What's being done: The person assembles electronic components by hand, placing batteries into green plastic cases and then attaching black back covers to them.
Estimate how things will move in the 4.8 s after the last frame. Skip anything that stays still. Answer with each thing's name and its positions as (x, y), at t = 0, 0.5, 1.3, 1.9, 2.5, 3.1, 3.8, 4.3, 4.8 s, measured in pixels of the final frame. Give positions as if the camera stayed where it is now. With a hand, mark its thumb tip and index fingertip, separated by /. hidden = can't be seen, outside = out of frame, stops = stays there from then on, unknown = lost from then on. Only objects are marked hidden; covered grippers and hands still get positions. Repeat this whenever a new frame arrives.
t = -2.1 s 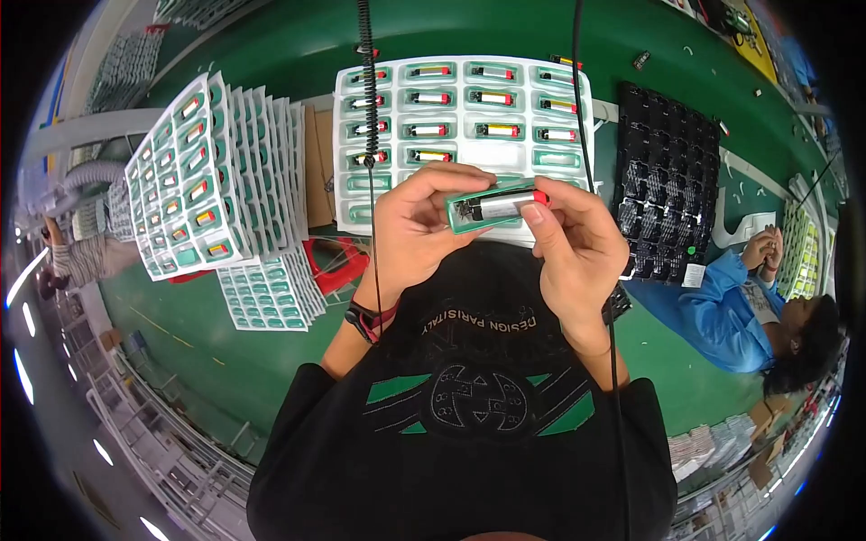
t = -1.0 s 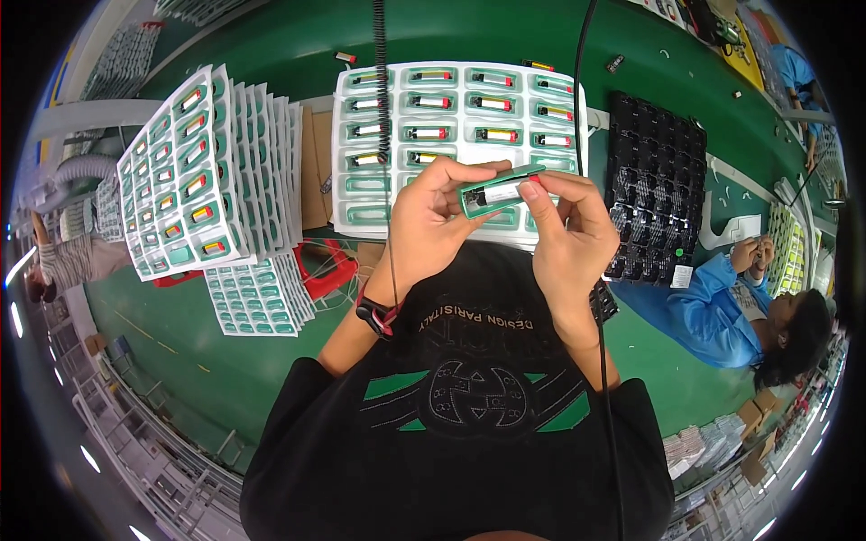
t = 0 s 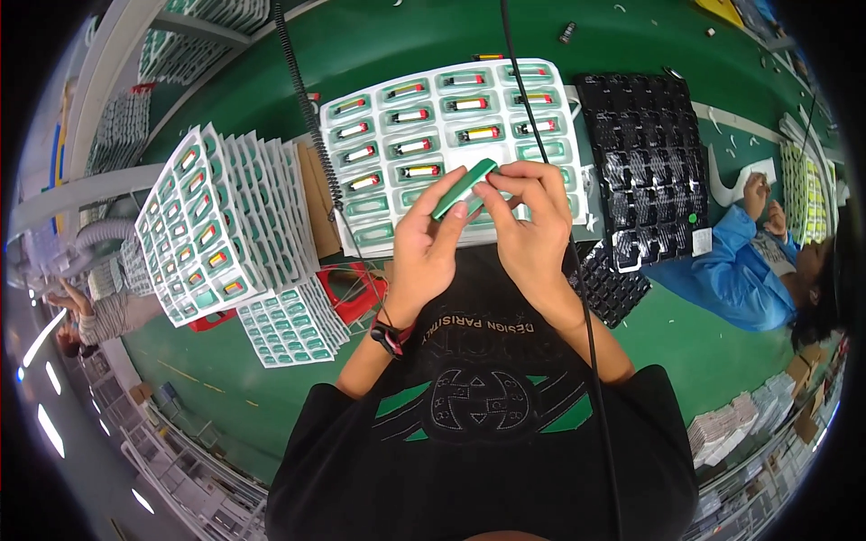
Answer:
green plastic case: (463, 189) (471, 236) (467, 205) (483, 159) stops
battery module with red cap: (470, 195) hidden hidden (483, 159) stops
green plastic case: (367, 206) (367, 206) (367, 206) (367, 206) (367, 206) (384, 210) (322, 202) (324, 226) (331, 235)
battery module with red cap: (311, 97) (311, 97) (311, 97) (311, 97) (282, 103) (401, 216) (355, 164) (425, 198) (455, 226)
left hand: (462, 206)/(461, 172) (460, 245)/(472, 224) (459, 224)/(456, 208) (409, 238)/(412, 233) (344, 267)/(348, 260) (377, 221)/(383, 206) (348, 206)/(352, 192) (387, 217)/(382, 190) (407, 225)/(414, 173)
right hand: (483, 190)/(497, 177) (477, 245)/(475, 229) (479, 207)/(481, 196) (358, 137)/(351, 125) (281, 107)/(288, 102) (400, 213)/(389, 206) (352, 170)/(348, 155) (407, 221)/(409, 175) (446, 266)/(452, 246)

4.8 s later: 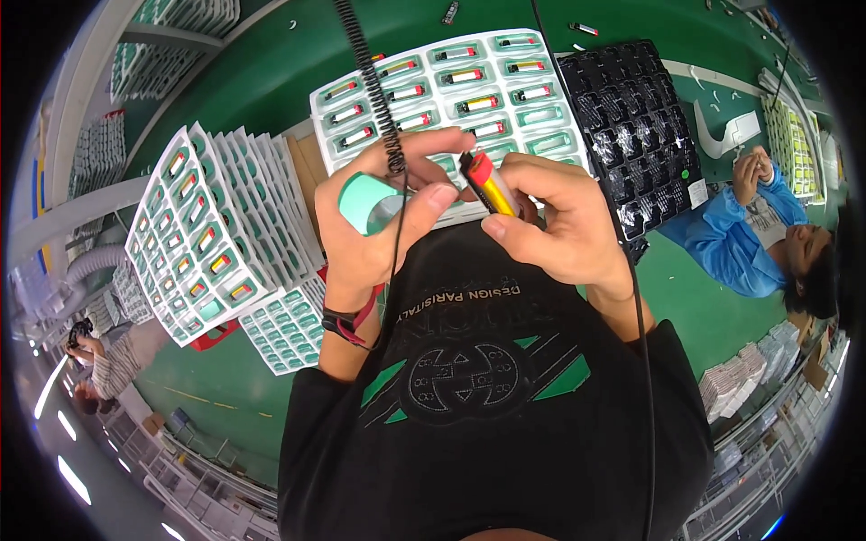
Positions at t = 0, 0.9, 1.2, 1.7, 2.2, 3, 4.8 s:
green plastic case: (369, 204) (409, 189) (410, 192) (402, 180) (435, 188) (562, 173) (420, 229)
battery module with red cap: (489, 187) (518, 194) (513, 199) (502, 170) (501, 168) (610, 171) (421, 232)
left hand: (452, 184)/(445, 135) (486, 188)/(486, 151) (483, 193)/(482, 161) (461, 181)/(460, 161) (478, 186)/(471, 168) (572, 191)/(568, 149) (414, 233)/(423, 219)
right hand: (487, 227)/(490, 207) (529, 223)/(537, 248) (528, 228)/(543, 248) (532, 196)/(514, 166) (541, 162)/(523, 151) (641, 175)/(635, 153) (429, 236)/(431, 224)

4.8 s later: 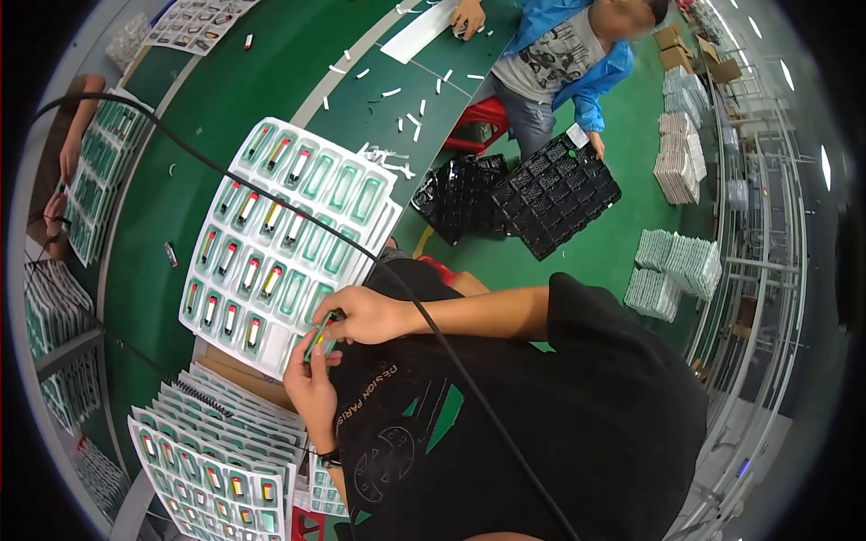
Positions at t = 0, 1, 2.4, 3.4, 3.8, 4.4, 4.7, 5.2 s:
green plastic case: (322, 338) (294, 342) hidden (262, 358) stops
battery module with red cap: (325, 339) hidden hidden (264, 355) stops
battery module with red cap: (171, 254) (171, 254) (217, 356) (305, 358) (314, 346) (344, 293) (335, 293) (353, 209)
left hand: (321, 346)/(317, 330) (288, 356)/(280, 347) (245, 383)/(220, 375) (297, 387)/(285, 387) (309, 372)/(285, 370) (331, 315)/(316, 309) (324, 314)/(311, 307) (304, 297)/(290, 279)
right hand: (328, 339)/(324, 329) (291, 344)/(282, 338) (218, 346)/(200, 349) (298, 329)/(300, 347) (333, 333)/(310, 323) (363, 289)/(343, 270) (357, 275)/(340, 271) (368, 196)/(358, 191)

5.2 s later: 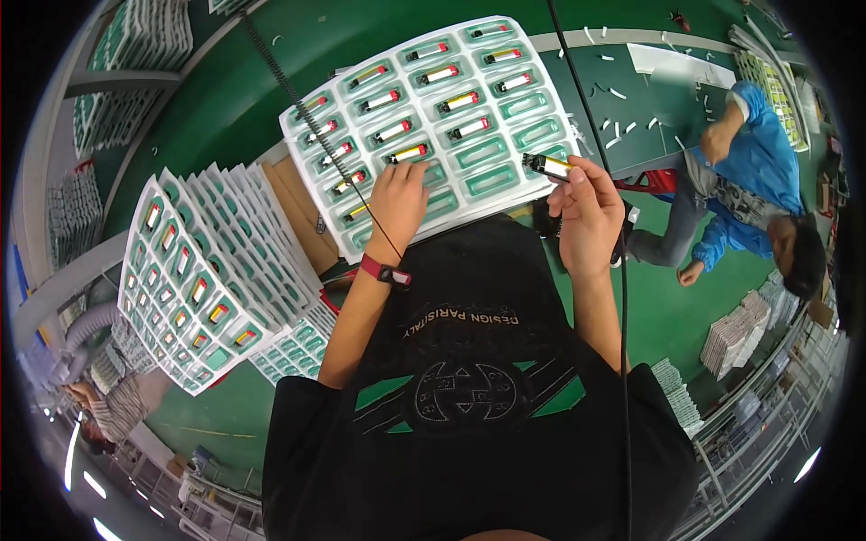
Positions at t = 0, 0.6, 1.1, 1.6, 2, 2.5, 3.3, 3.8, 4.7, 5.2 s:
green plastic case: (430, 176) (433, 214) (437, 217) (429, 210) (433, 214) (412, 215) (402, 187) (400, 206) (425, 237) (427, 184)
battery module with red cap: (548, 166) (461, 203) (455, 202) (448, 197) (446, 201) (415, 206) (410, 179) (416, 203) (424, 236) (428, 183)
left hand: (421, 189)/(423, 165) (438, 235)/(404, 203) (443, 240)/(407, 216) (430, 230)/(394, 212) (432, 234)/(395, 216) (417, 231)/(382, 211) (405, 209)/(389, 174) (396, 224)/(395, 194) (424, 245)/(428, 231) (388, 218)/(383, 203)
right hand: (576, 172)/(567, 159) (475, 216)/(473, 176) (456, 215)/(469, 189) (461, 209)/(474, 192) (452, 207)/(461, 190) (422, 213)/(447, 162) (420, 201)/(431, 168) (425, 218)/(430, 186) (441, 250)/(439, 234) (436, 187)/(431, 178)

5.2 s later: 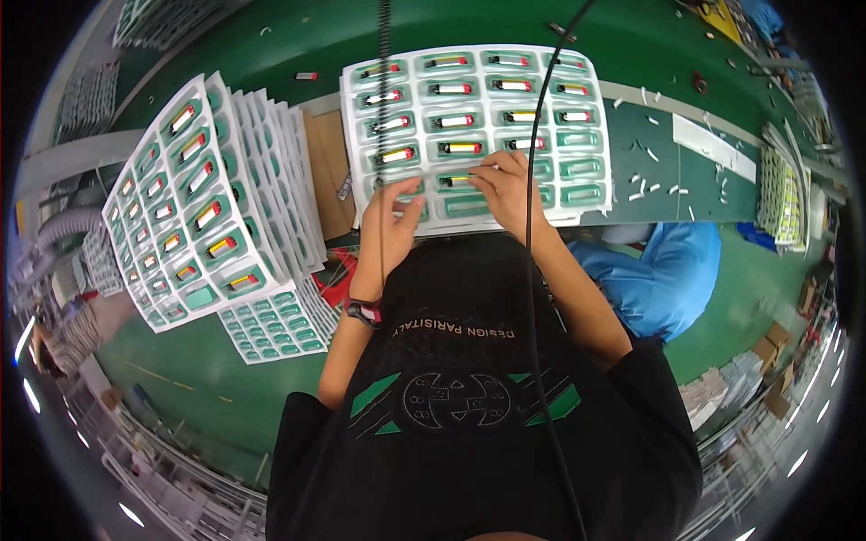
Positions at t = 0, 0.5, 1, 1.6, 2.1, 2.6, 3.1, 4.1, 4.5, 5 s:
green plastic case: (526, 168) (526, 168) (526, 168) (526, 168) (526, 168) (526, 168) (537, 173) (509, 211) (471, 237) (457, 219)
battery module with red cap: (307, 76) (307, 76) (298, 55) (470, 216) (454, 244) (527, 237) (597, 207) (508, 208) (501, 193) (495, 180)
left hand: (420, 201)/(419, 184) (397, 253)/(399, 239) (363, 242)/(362, 222) (422, 218)/(429, 194) (416, 246)/(421, 232) (488, 206)/(497, 187) (522, 185)/(533, 166) (502, 232)/(490, 202) (460, 241)/(465, 223) (455, 226)/(459, 212)
right hand: (474, 185)/(472, 175) (327, 101)/(325, 94) (295, 69)/(299, 61) (458, 230)/(462, 203) (493, 253)/(471, 225) (553, 252)/(548, 233) (616, 221)/(617, 200) (518, 208)/(542, 181) (489, 248)/(487, 230) (476, 231)/(474, 214)

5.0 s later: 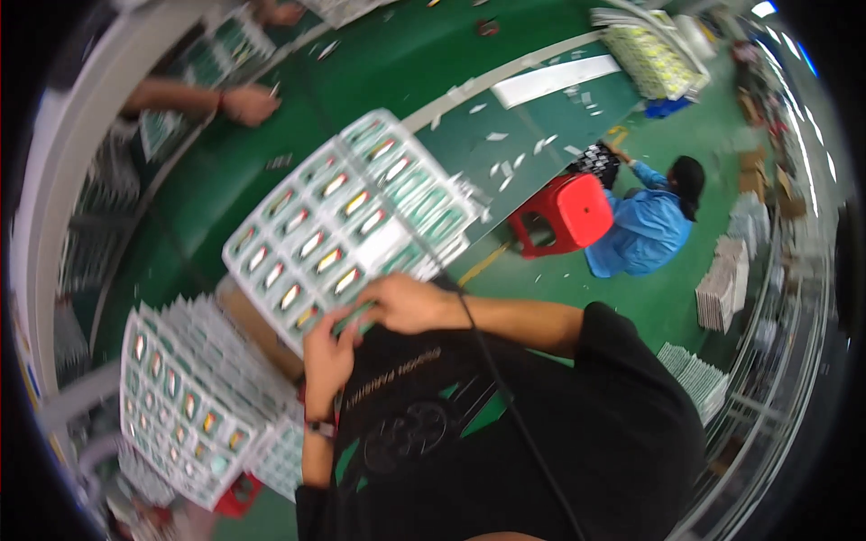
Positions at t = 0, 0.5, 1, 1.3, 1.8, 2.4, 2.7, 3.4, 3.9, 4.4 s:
green plastic case: (350, 319) (353, 265) (379, 247) stops
battery module with red cap: (349, 276) (352, 265) (379, 246) stops
battery module with red cap: (279, 161) (279, 161) (264, 184) (258, 178) (286, 278) (286, 331) (293, 330) (403, 275) (375, 253) (405, 245)
left hand: (354, 325)/(353, 312) (346, 274)/(342, 259) (254, 194)/(257, 184) (260, 185)/(255, 182) (293, 278)/(291, 270) (278, 359)/(255, 336) (292, 361)/(262, 345) (387, 298)/(378, 277) (364, 287)/(357, 267) (387, 277)/(383, 260)
right hand: (369, 319)/(362, 306) (370, 258)/(365, 250) (395, 237)/(389, 232) (392, 250)/(386, 234) (305, 291)/(286, 260) (302, 345)/(286, 312) (308, 342)/(288, 302) (399, 270)/(393, 284) (400, 261)/(381, 247) (427, 249)/(409, 246)

